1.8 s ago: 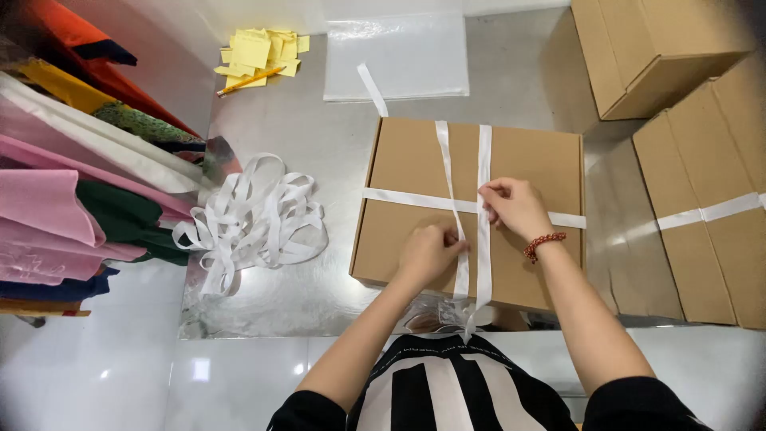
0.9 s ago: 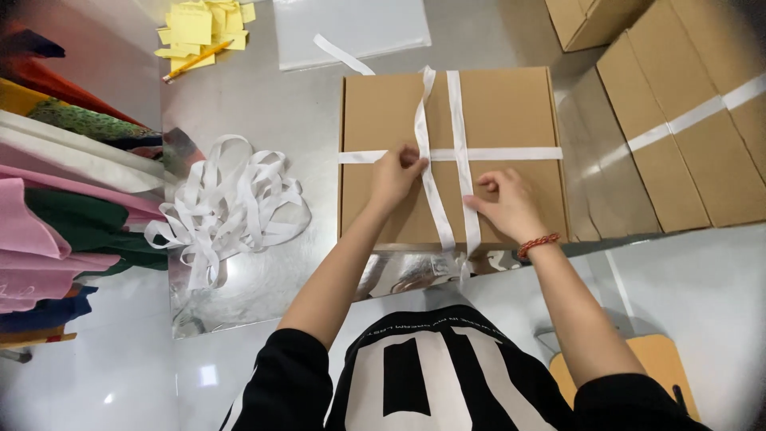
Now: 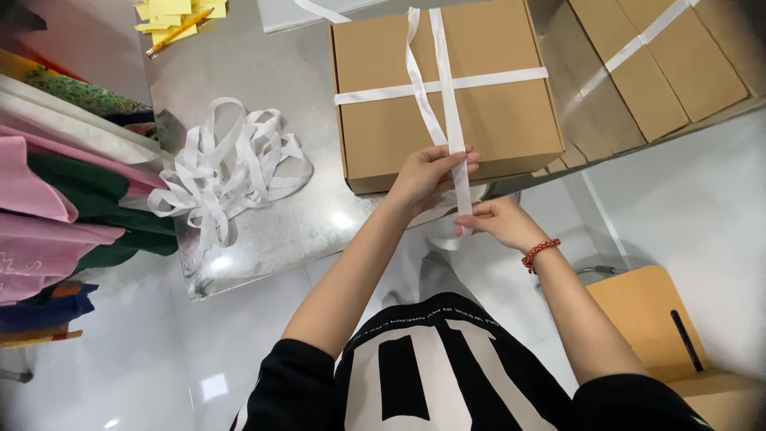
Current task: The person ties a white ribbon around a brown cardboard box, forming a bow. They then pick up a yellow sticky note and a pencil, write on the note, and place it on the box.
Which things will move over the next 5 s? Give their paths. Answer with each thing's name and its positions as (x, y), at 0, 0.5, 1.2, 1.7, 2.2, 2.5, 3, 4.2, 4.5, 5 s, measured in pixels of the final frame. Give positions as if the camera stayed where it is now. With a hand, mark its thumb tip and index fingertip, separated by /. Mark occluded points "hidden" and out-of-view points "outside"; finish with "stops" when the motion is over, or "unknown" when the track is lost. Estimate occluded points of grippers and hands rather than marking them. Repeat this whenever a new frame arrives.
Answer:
white ribbon: (443, 87) (445, 93) (454, 65) (433, 70) (437, 72) (436, 72) (434, 82) (439, 66) (444, 73) (461, 107)
left hand: (467, 154)/(472, 149) (476, 174)/(481, 160) outside (427, 82)/(430, 77) (432, 88)/(429, 86) (439, 85)/(430, 71) (445, 99)/(440, 94) (458, 96)/(454, 96) (469, 147)/(467, 141) (468, 255)/(474, 253)
right hand: (456, 221)/(456, 220) (455, 257)/(461, 253) (482, 38)/(470, 39) (450, 11)/(441, 23) (460, 20)/(453, 29) (462, 31)/(455, 39) (444, 63)/(443, 72) (453, 57)/(447, 49) (477, 153)/(459, 146) (493, 255)/(483, 256)

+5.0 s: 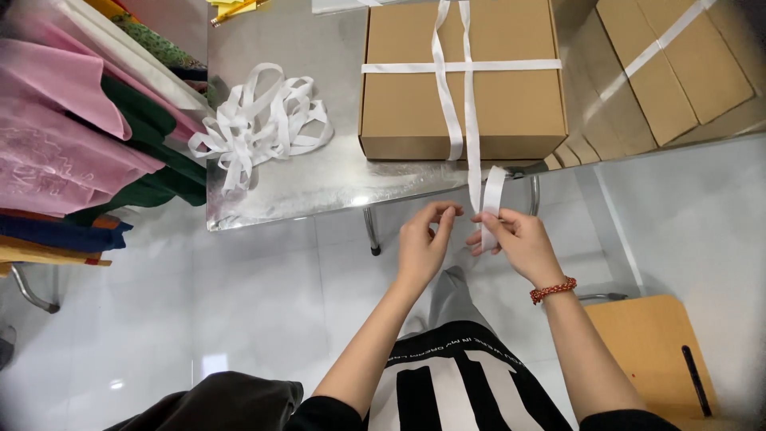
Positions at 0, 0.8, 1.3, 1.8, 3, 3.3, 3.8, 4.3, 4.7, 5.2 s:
white ribbon: (462, 74) (463, 62) (460, 74) (461, 46) (464, 72) (460, 78) (459, 74) (457, 78) (454, 76) (456, 47)
left hand: (451, 208)/(458, 209) (460, 140)/(457, 130) (454, 92)/(445, 92) (437, 7)/(449, 30) (451, 102)/(444, 114) (444, 115)/(440, 125) (441, 99)/(437, 112) (438, 90)/(437, 101) (442, 76)/(441, 88) outside
right hand: (477, 216)/(469, 220) (485, 159)/(481, 157) (461, 63)/(466, 52) (452, 54)/(452, 63) (473, 97)/(469, 90) (462, 93)/(451, 86) (457, 89)/(444, 77) (467, 55)/(457, 53) (443, 62)/(441, 54) outside

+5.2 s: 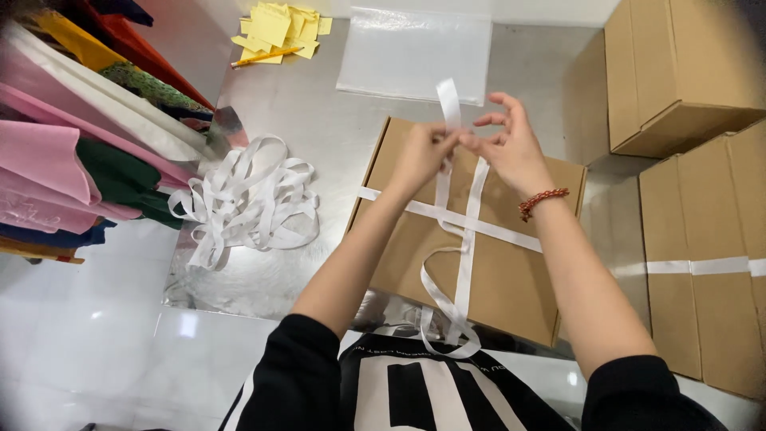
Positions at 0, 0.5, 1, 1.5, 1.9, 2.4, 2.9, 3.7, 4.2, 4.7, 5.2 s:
white ribbon: (461, 223) (458, 220) (459, 218) (460, 224) (459, 226) (464, 224) (463, 224) (461, 232) (462, 241) stops
left hand: (466, 133)/(465, 142) (474, 148)/(465, 158) (493, 41)/(462, 64) (464, 200)/(472, 211) (463, 190)/(450, 193) (486, 154)/(478, 154) (489, 118)/(473, 86) (412, 314)/(445, 283) (421, 321)/(450, 289) (424, 327)/(448, 286) (446, 316)/(448, 276)
right hand: (461, 137)/(496, 99) (481, 54)/(477, 66) (452, 154)/(452, 174) (479, 126)/(478, 153) (479, 154)/(483, 152) (466, 254)/(481, 252) (461, 259)/(468, 266) (449, 320)/(444, 330) (445, 348)/(443, 361) (450, 364)/(452, 377) (480, 273)/(477, 271)

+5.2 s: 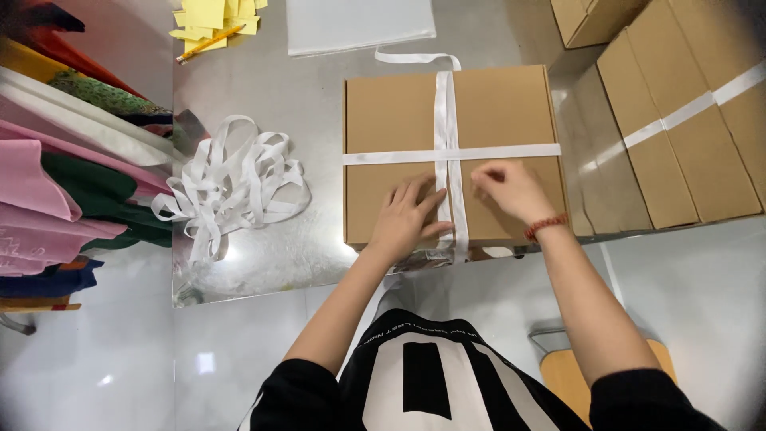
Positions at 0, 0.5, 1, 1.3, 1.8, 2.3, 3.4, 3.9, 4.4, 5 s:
white ribbon: (448, 154) (449, 157) (442, 151) (450, 154) (457, 154) (451, 155) (449, 150) (452, 144) (448, 130) (449, 137)
left hand: (452, 226)/(444, 191) (443, 206)/(442, 190) (444, 191)/(436, 188) (463, 182)/(441, 175) (450, 179)/(456, 188) (453, 177)/(447, 180) (423, 78)/(432, 83) (460, 109)/(468, 109) (478, 93)/(471, 103) (471, 101)/(464, 115)
right hand: (472, 176)/(469, 178) (425, 108)/(434, 106) (421, 71)/(424, 71) (458, 24)/(458, 16) (593, 96)/(588, 107) (477, 139)/(478, 136) (501, 119)/(490, 143) (467, 113)/(452, 114) stops

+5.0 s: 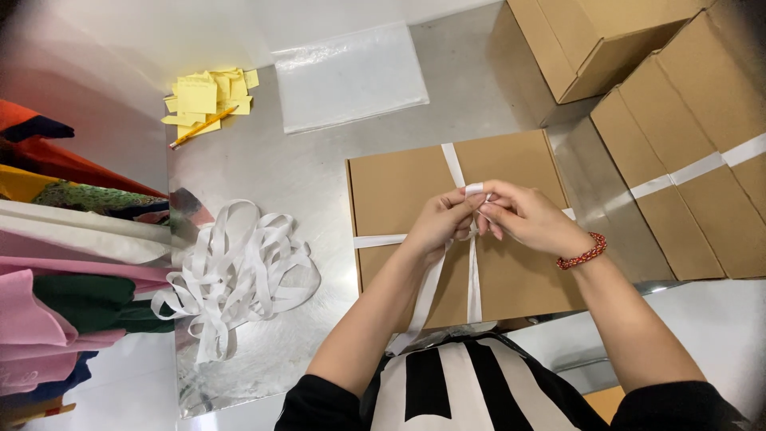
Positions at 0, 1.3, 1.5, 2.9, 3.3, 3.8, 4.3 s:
left hand: (490, 191)/(484, 206) (476, 226)/(466, 238) (478, 229)/(480, 225) (485, 218)/(486, 215) (437, 217)/(447, 213) (404, 237)/(405, 241) (455, 255)/(450, 235)
right hand: (486, 206)/(464, 197) (497, 209)/(494, 192) (508, 197)/(499, 189) (494, 208)/(492, 204) (543, 201)/(544, 199) (566, 219)/(574, 223) (542, 215)/(546, 193)

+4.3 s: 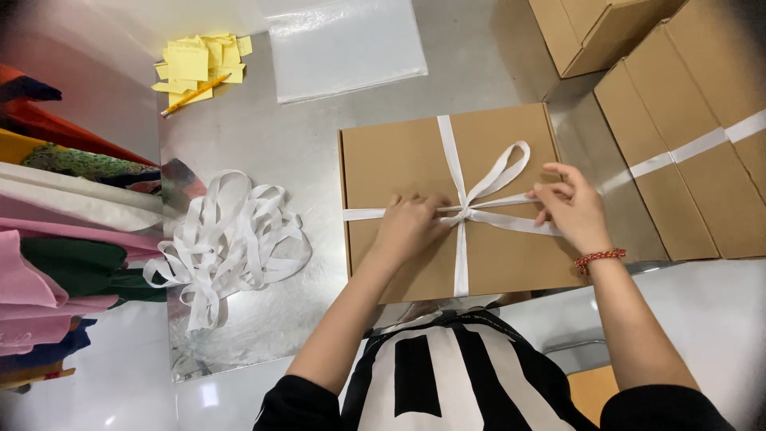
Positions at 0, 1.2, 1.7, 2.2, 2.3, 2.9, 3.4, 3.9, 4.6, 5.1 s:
flat brown cardboard box: (456, 204) (456, 204) (456, 204) (456, 204) (456, 204) (456, 204) (430, 193) (397, 165) (381, 155) (366, 151)
white ribbon: (464, 211) (465, 206) (461, 203) (464, 199) (461, 201) (464, 204) (437, 193) (406, 163) (384, 156) (369, 152)
left hand: (448, 229)/(444, 209) (419, 189)/(419, 183) (426, 185)/(417, 170) (440, 229)/(440, 212) (428, 228)/(429, 209) (353, 209)/(356, 198) (342, 205)/(341, 183) (318, 176)/(315, 167) (301, 180)/(289, 169) (257, 188)/(236, 176)
right hand: (538, 190)/(543, 168) (482, 215)/(477, 207) (465, 208)/(473, 208) (466, 198)/(473, 204) (461, 198)/(468, 203) (532, 211)/(536, 209) (503, 199)/(523, 182) (469, 160)/(486, 143) (276, 149)/(278, 141) (262, 167)/(269, 131)

